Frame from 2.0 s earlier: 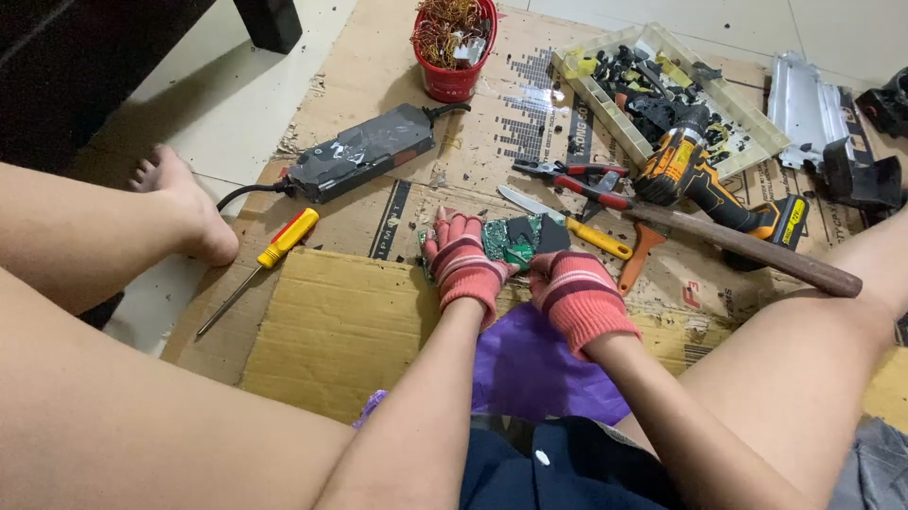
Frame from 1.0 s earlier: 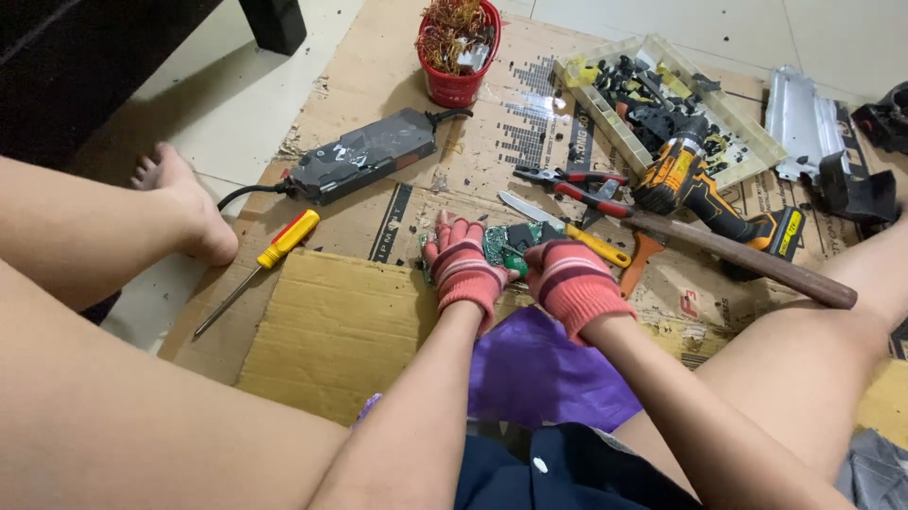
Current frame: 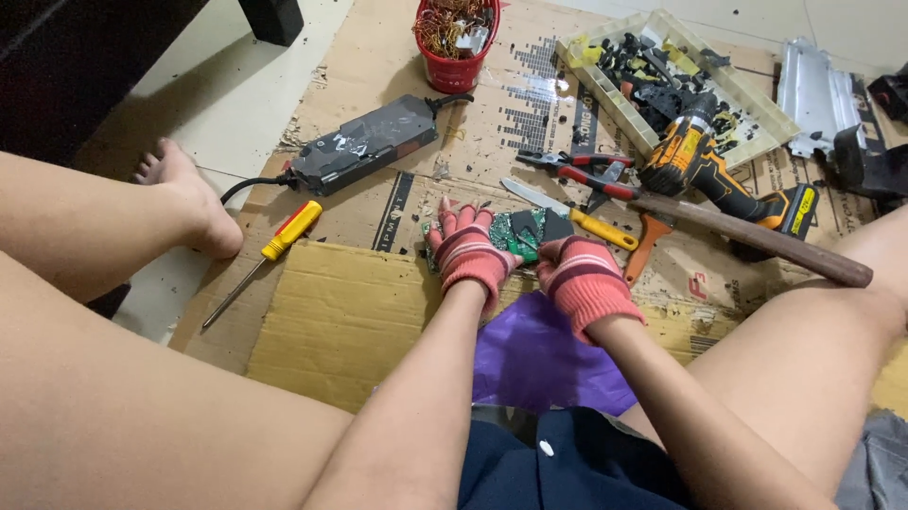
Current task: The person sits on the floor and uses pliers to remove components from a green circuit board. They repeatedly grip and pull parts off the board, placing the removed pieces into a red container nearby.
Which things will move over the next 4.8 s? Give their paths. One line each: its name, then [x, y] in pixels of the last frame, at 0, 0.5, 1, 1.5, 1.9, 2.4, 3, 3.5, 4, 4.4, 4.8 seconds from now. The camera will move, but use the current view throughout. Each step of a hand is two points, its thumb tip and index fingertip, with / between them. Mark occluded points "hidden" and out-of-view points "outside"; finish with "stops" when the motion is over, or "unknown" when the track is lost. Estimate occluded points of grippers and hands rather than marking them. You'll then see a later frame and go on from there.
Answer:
small wooden-handled screwdriver: [536, 252] [532, 242] hidden hidden hidden [576, 195] [570, 231] [564, 264] [543, 262] [540, 248] [556, 243]
left hand: [516, 258]/[490, 214] [518, 252]/[493, 210] [511, 252]/[488, 213] [509, 252]/[484, 212] [509, 252]/[486, 210] [511, 253]/[485, 211] [521, 244]/[496, 205] [532, 255]/[514, 215] stops
right hand: [547, 266]/[540, 270] [536, 252]/[538, 248] [511, 256]/[518, 248] [509, 257]/[520, 245] [542, 240]/[527, 231] [584, 204]/[571, 182] [573, 266]/[578, 233] [570, 286]/[560, 266] [521, 287]/[522, 267] [516, 268]/[520, 240] [557, 264]/[551, 244]

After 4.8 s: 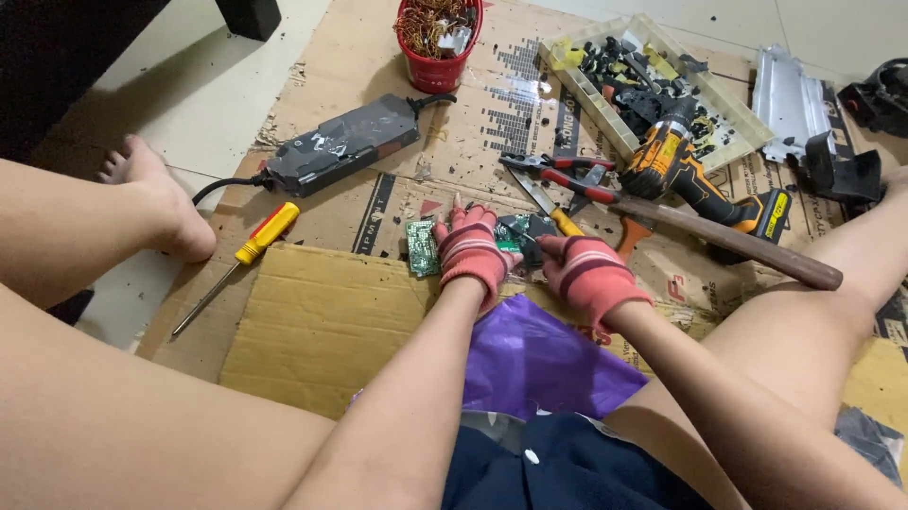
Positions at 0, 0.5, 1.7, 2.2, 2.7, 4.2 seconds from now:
left hand: [517, 257]/[494, 216] [515, 267]/[503, 225] [510, 259]/[495, 220] [515, 249]/[490, 209] [502, 248]/[477, 211] [499, 253]/[483, 217]
right hand: [540, 265]/[533, 245] [563, 262]/[540, 239] [527, 236]/[524, 206] [560, 181]/[548, 177] [631, 196]/[623, 157] [521, 262]/[513, 250]

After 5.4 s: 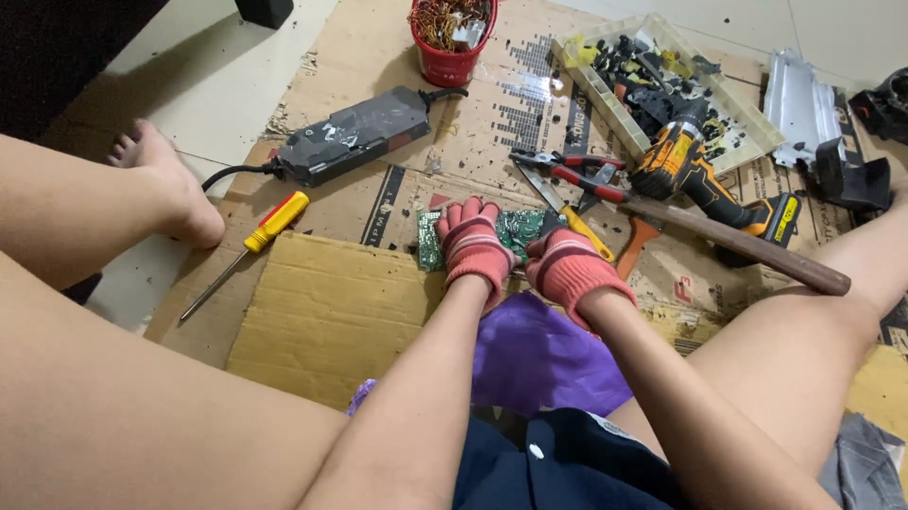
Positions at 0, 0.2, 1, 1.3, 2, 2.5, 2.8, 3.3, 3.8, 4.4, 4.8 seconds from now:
right hand: [534, 268]/[526, 260] [527, 262]/[525, 252] [531, 257]/[520, 242] [539, 273]/[531, 259] [531, 273]/[540, 250] [534, 273]/[525, 260] [532, 276]/[521, 265] [532, 271]/[523, 263] [541, 280]/[528, 262] [527, 285]/[518, 268] [537, 273]/[528, 267]

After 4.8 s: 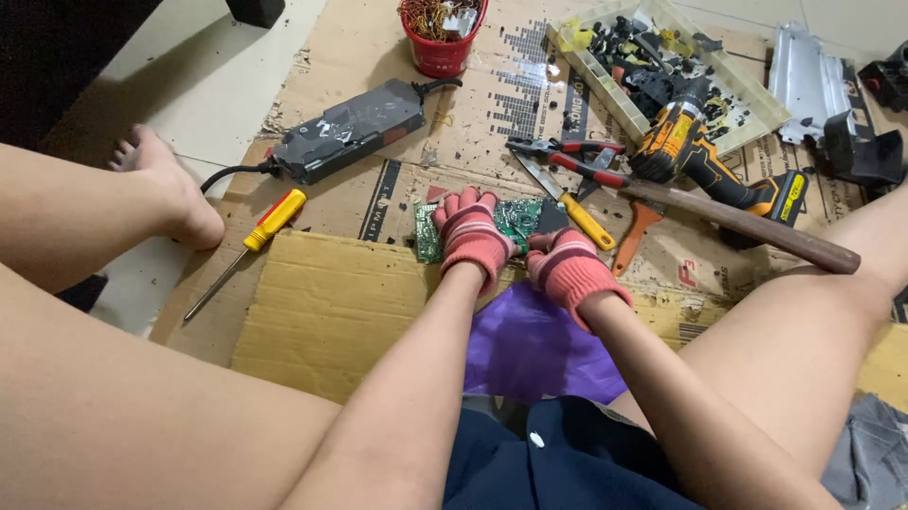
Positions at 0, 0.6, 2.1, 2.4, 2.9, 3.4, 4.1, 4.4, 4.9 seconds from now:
green circuit board: [492, 229] [493, 225] [492, 227] [497, 223] [509, 187] [496, 246] [470, 260] [462, 264] [461, 259]
small wooden-handled screwdriver: [528, 242] hidden [571, 255] [572, 245] [608, 240] [600, 237] [522, 254] [510, 251] [502, 237]
left hand: [499, 236]/[495, 204] [498, 231]/[491, 201] [517, 214]/[503, 197] [514, 210]/[504, 196] [501, 202]/[493, 180] [490, 238]/[462, 221] [495, 249]/[453, 230] stops
right hand: [535, 258]/[527, 253] [519, 235]/[515, 223] [557, 267]/[563, 248] [569, 262]/[566, 243] [562, 251]/[555, 230] [581, 255]/[586, 237] [523, 266]/[518, 260] [510, 261]/[507, 245] [507, 266]/[499, 235]

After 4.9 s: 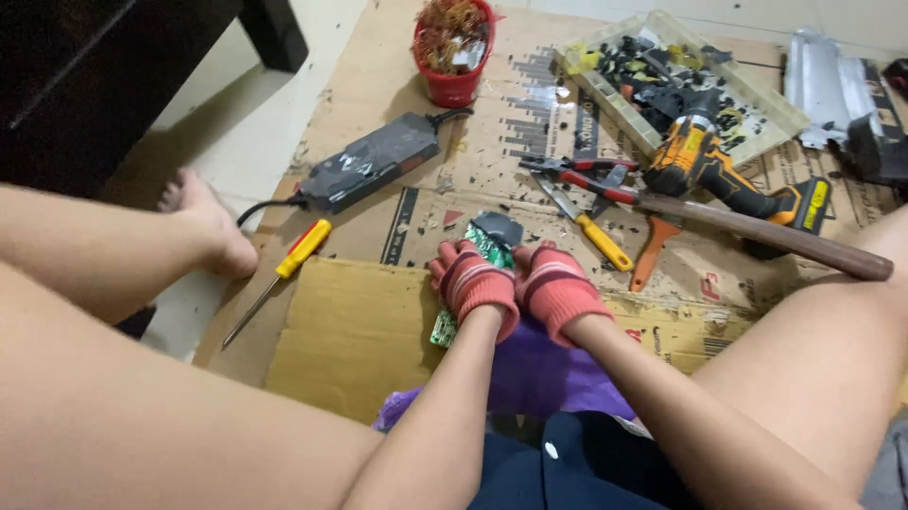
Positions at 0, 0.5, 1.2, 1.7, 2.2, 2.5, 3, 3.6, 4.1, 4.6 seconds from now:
small wooden-handled screwdriver: [514, 254] [494, 234] [482, 216] [499, 244] [514, 268] [522, 281] [526, 292] [536, 268] [537, 284] hidden
left hand: [507, 272]/[464, 247] [499, 274]/[455, 247] [496, 271]/[454, 244] [504, 267]/[455, 242] [493, 268]/[449, 250] [498, 269]/[454, 250] [507, 278]/[457, 246] [509, 293]/[463, 252] [506, 291]/[465, 255] [490, 289]/[460, 254]
right hand: [520, 281]/[511, 252] [511, 270]/[495, 231] [500, 229]/[519, 228] [565, 161]/[523, 161] [667, 170]/[668, 162] [528, 300]/[519, 279] [534, 319]/[523, 297] [534, 298]/[526, 274] [550, 310]/[537, 292] [538, 266]/[496, 251]

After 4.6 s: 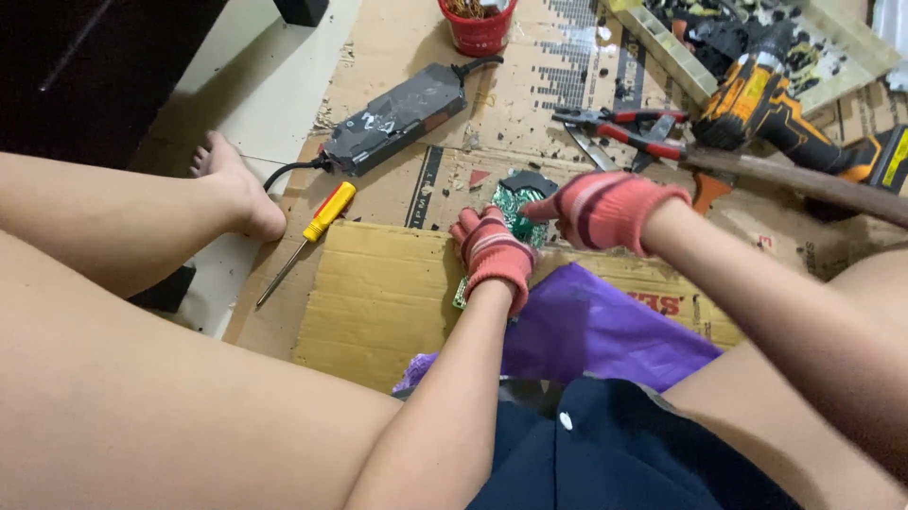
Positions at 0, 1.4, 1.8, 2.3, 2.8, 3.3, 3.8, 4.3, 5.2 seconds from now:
green circuit board: [506, 238] [508, 236] [527, 242] [531, 237] [545, 240] [543, 240] [536, 242] [553, 228] [543, 159]
small wooden-handled screwdriver: hidden [608, 204] [604, 209] [587, 200] [609, 212] [646, 193] stops
red and black pliers: [619, 125] [619, 125] [619, 125] [619, 125] [619, 125] [619, 125] [607, 129] [726, 84] [613, 225]
left hand: [524, 249]/[492, 213] [519, 226]/[523, 218] [542, 236]/[552, 229] [552, 233]/[561, 231] [570, 238]/[574, 239] [595, 230]/[524, 195] [556, 255]/[508, 225] [554, 217]/[521, 195] [536, 147]/[522, 137]
right hand: [575, 223]/[530, 209] [586, 217]/[588, 210] [581, 227]/[575, 227] [571, 218]/[580, 207] [616, 238]/[624, 232] [628, 223]/[645, 201] [611, 149]/[633, 134] [727, 114]/[731, 88] [605, 237]/[599, 242]

